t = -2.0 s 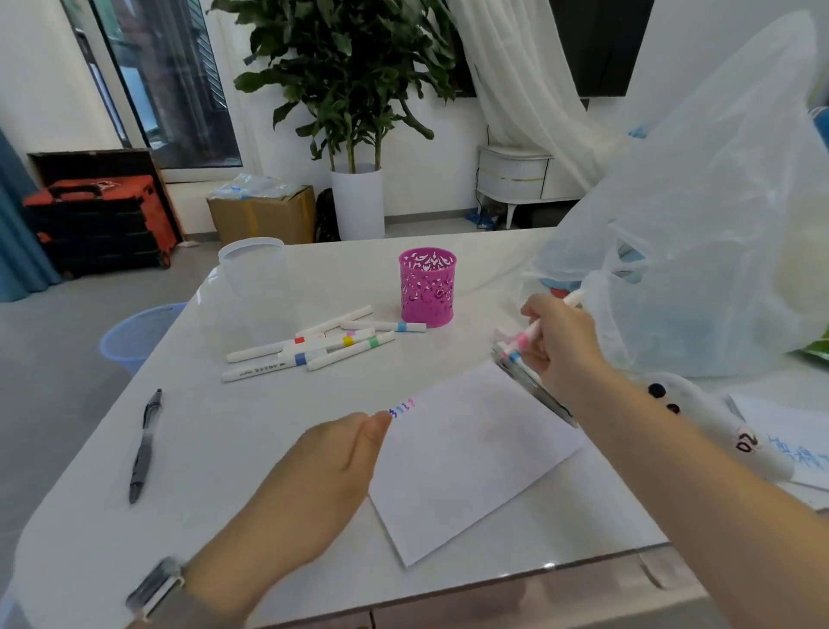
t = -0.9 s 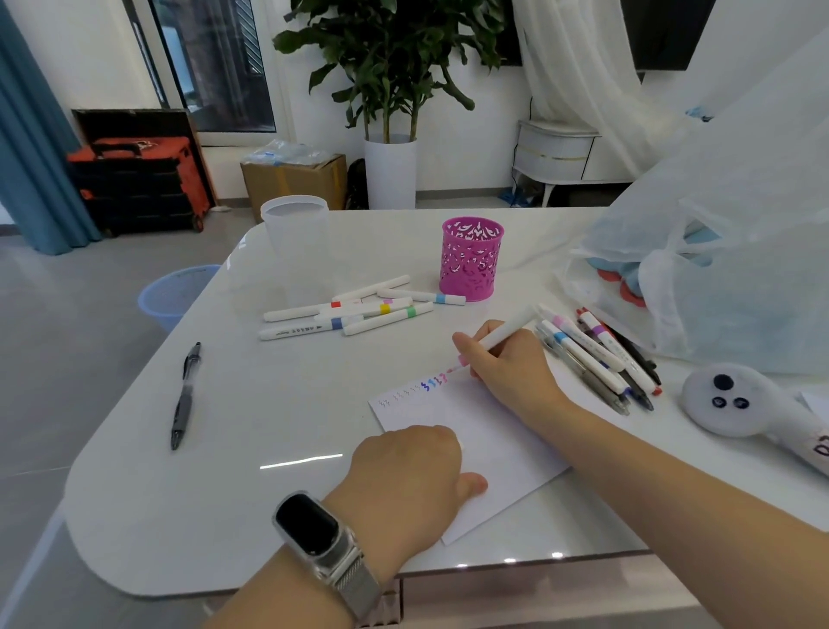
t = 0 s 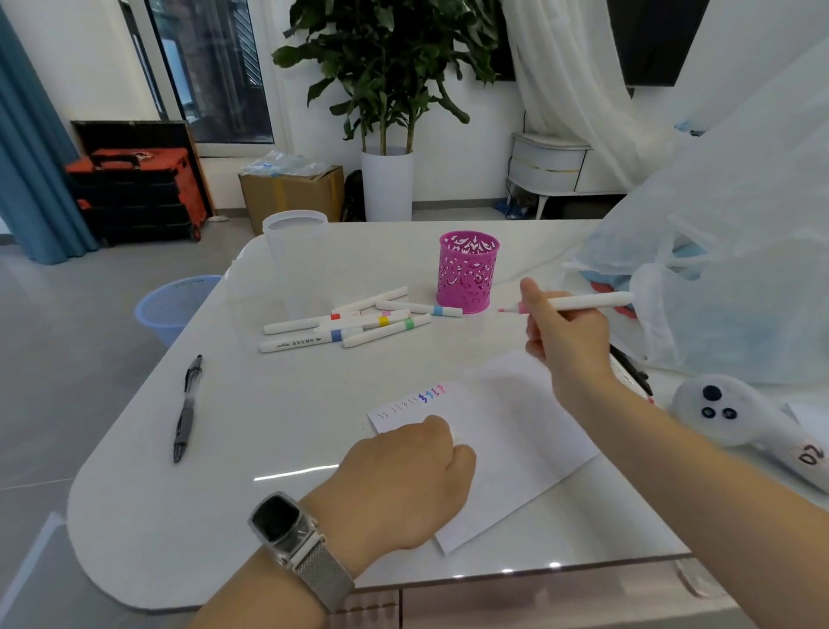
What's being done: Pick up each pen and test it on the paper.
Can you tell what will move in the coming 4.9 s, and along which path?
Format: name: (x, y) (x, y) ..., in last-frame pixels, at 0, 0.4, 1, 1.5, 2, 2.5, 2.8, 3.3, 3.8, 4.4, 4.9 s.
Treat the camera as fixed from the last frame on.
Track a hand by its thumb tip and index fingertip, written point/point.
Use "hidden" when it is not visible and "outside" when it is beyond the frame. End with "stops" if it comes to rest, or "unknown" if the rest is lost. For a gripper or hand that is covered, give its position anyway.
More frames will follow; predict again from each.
white marker with pink band: (567, 303) (596, 297) (512, 326) (496, 351) (564, 321) (560, 316) (524, 320) (522, 314) (500, 300) (496, 342) (482, 383)
left hand: (454, 442)/(433, 468) (436, 435)/(421, 451) (462, 455)/(416, 459) (463, 456)/(417, 459) (462, 455)/(415, 460) (429, 383)/(418, 408) (424, 366)/(429, 384) (427, 352)/(437, 364) (418, 312)/(427, 309) (419, 333)/(433, 353) (422, 361)/(436, 377)
right hand: (523, 282)/(518, 303) (549, 300)/(545, 304) (467, 327)/(468, 353) (456, 350)/(468, 370) (518, 306)/(516, 326) (544, 296)/(506, 313) (509, 299)/(485, 327) (504, 295)/(484, 319) (478, 300)/(472, 306) (486, 338)/(470, 339) (467, 376)/(451, 373)

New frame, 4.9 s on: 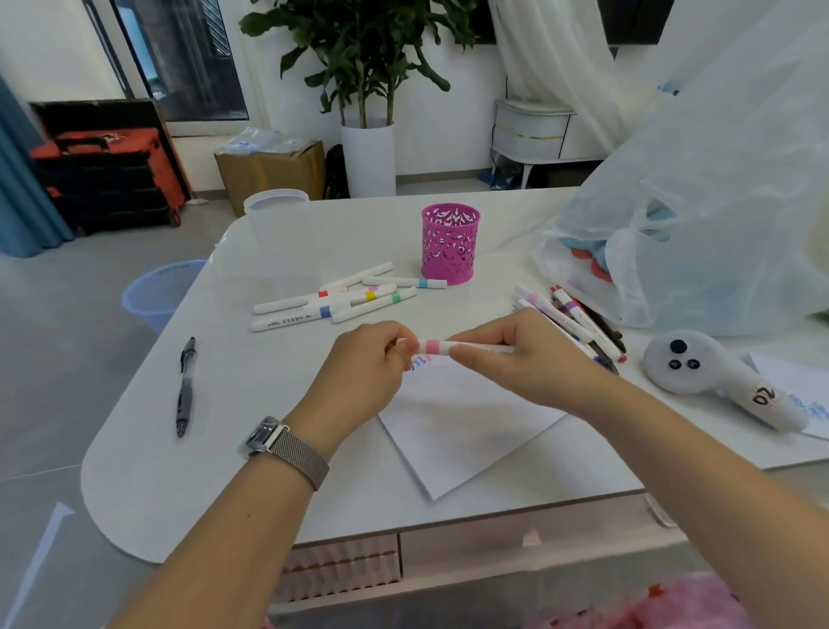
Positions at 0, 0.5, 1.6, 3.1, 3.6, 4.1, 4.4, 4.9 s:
white marker with pink band: (466, 349) (480, 330) hidden hidden (548, 351) stops
white marker with green band: (374, 305) (374, 305) (407, 303) (467, 346) (610, 310) (505, 299) (475, 309) (484, 309)
left hand: (407, 331)/(421, 345) (413, 311)/(432, 317) (366, 302)/(370, 311) (460, 371)/(434, 385) (438, 431)/(402, 461) (475, 420)/(448, 419) (468, 429)/(444, 419) (459, 429)/(437, 428)
right hand: (449, 342)/(434, 340) (460, 321)/(452, 328) (477, 331)/(448, 270) (466, 283)/(477, 316) (613, 281)/(646, 289) (477, 297)/(469, 293) (454, 295)/(454, 322) (458, 303)/(461, 326)

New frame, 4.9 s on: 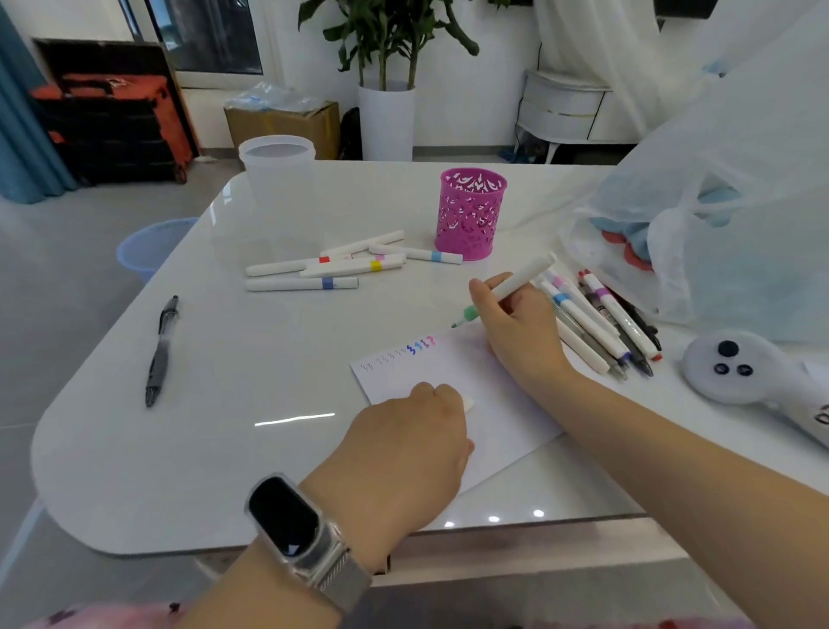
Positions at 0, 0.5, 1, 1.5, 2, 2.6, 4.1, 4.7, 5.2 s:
white marker with green band: (505, 289) (494, 295) (533, 279) (585, 246) (552, 259) (520, 275) (461, 296) (603, 301) (597, 298)
left hand: (468, 425)/(442, 421) (465, 418)/(439, 418) (475, 415)/(442, 423) (450, 313)/(435, 333) (456, 307)/(447, 316) (457, 304)/(459, 314) (411, 293)/(410, 311) (399, 343)/(403, 339) (402, 328)/(412, 323)
right hand: (475, 280)/(478, 306) (464, 287)/(469, 310) (502, 262)/(499, 284) (549, 231)/(533, 254) (508, 251)/(489, 281) (488, 263)/(472, 283) (514, 266)/(520, 287) (623, 313)/(642, 334) (447, 272)/(425, 237)

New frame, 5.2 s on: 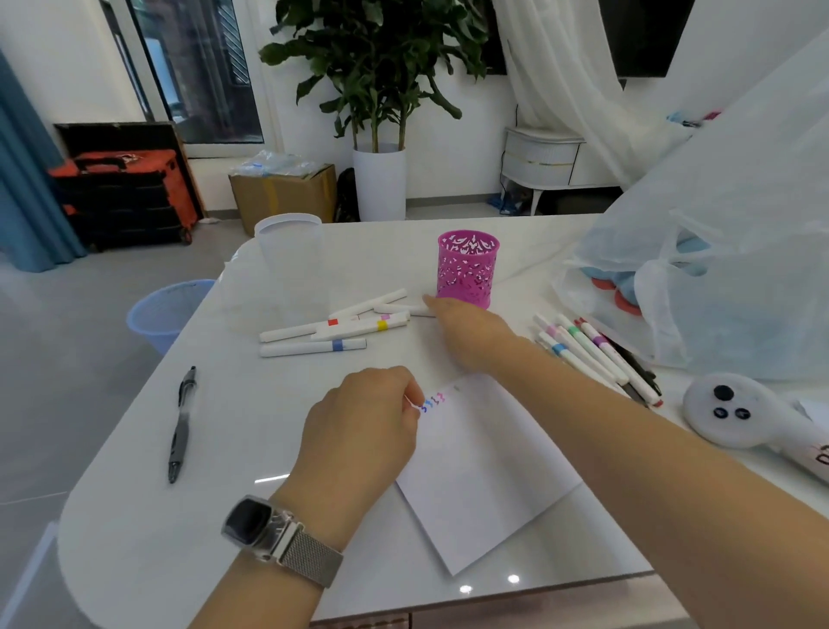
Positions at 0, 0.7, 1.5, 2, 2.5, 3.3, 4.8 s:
white marker with light blue band: (414, 310) (500, 313) (600, 356) (561, 353) (515, 354) (511, 356) (563, 364)
left hand: (412, 391)/(422, 385) (453, 369)/(440, 340) (486, 415)/(451, 458) (457, 443)/(429, 461) (454, 471)/(419, 464) (454, 472)/(420, 460) (487, 389)/(483, 383)
right hand: (450, 329)/(426, 296) (452, 344)/(475, 352) (556, 351)/(597, 348) (480, 343)/(509, 360) (476, 351)/(504, 365) (478, 359)/(503, 367) (518, 329)/(545, 353)

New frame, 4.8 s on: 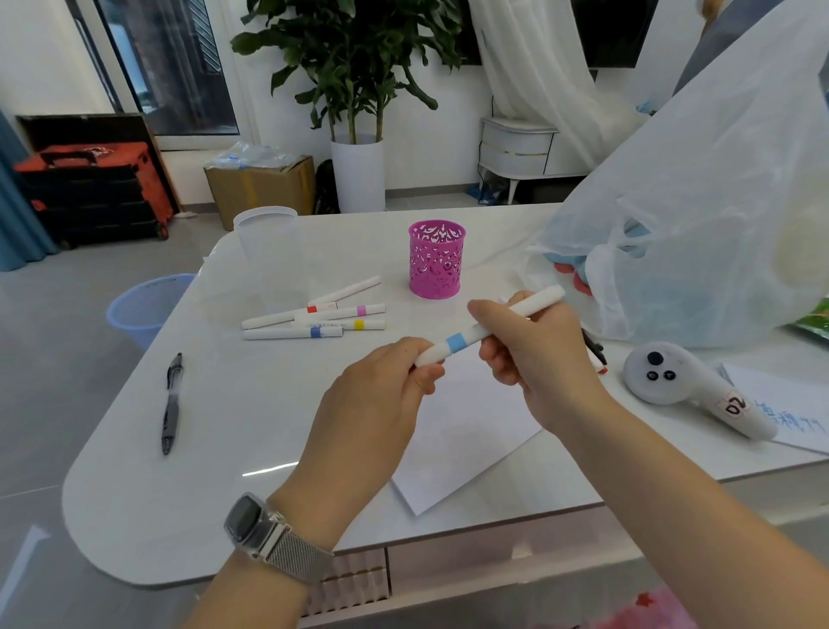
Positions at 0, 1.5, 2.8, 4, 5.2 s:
white marker with light blue band: (492, 326) (547, 320) stops
white marker with dark blue band: (293, 332) (293, 332) (336, 290) (476, 348) (513, 365)
left hand: (442, 355)/(441, 352) (396, 358)/(390, 368) (323, 350)/(313, 336) (455, 385)/(420, 396) (418, 437)/(407, 429)
right hand: (471, 305)/(492, 324) (571, 320)/(588, 354) (353, 323)/(357, 337) (453, 350)/(479, 353) (527, 302)/(561, 322)

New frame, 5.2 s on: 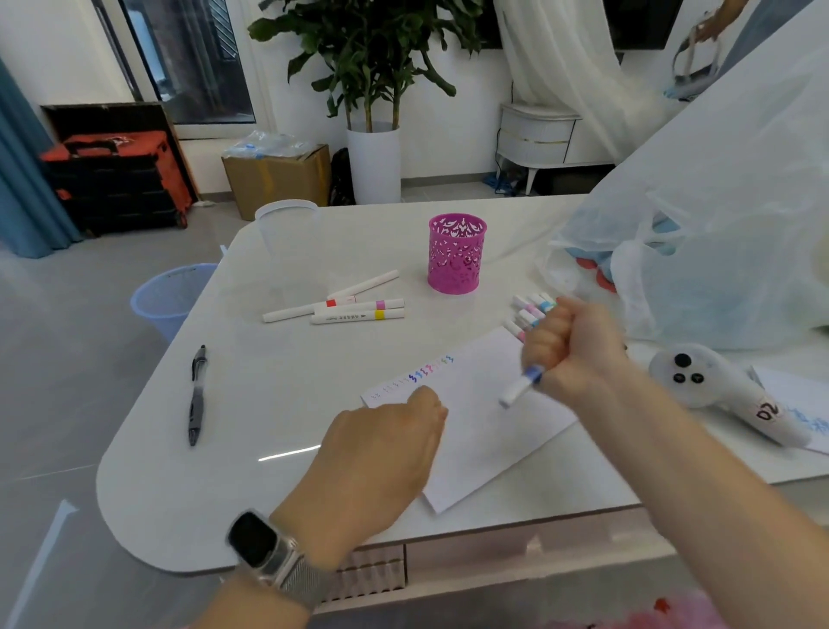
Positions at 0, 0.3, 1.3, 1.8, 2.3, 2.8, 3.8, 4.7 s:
white marker with dark blue band: (539, 367) (510, 366) (556, 305) (510, 311) (496, 329) (499, 329) (521, 303) (510, 339)
left hand: (439, 436)/(428, 428) (502, 393)/(487, 425) (452, 379)/(448, 409) (449, 367)/(458, 383) (437, 399)/(439, 422) (438, 397)/(443, 420) (455, 360)/(459, 364) (451, 352)/(464, 369)
right hand: (551, 301)/(588, 323) (509, 288)/(536, 332) (580, 278)/(527, 296) (468, 304)/(474, 320) (455, 331)/(477, 350) (465, 342)/(483, 350) (484, 286)/(493, 317) (514, 315)/(507, 333)

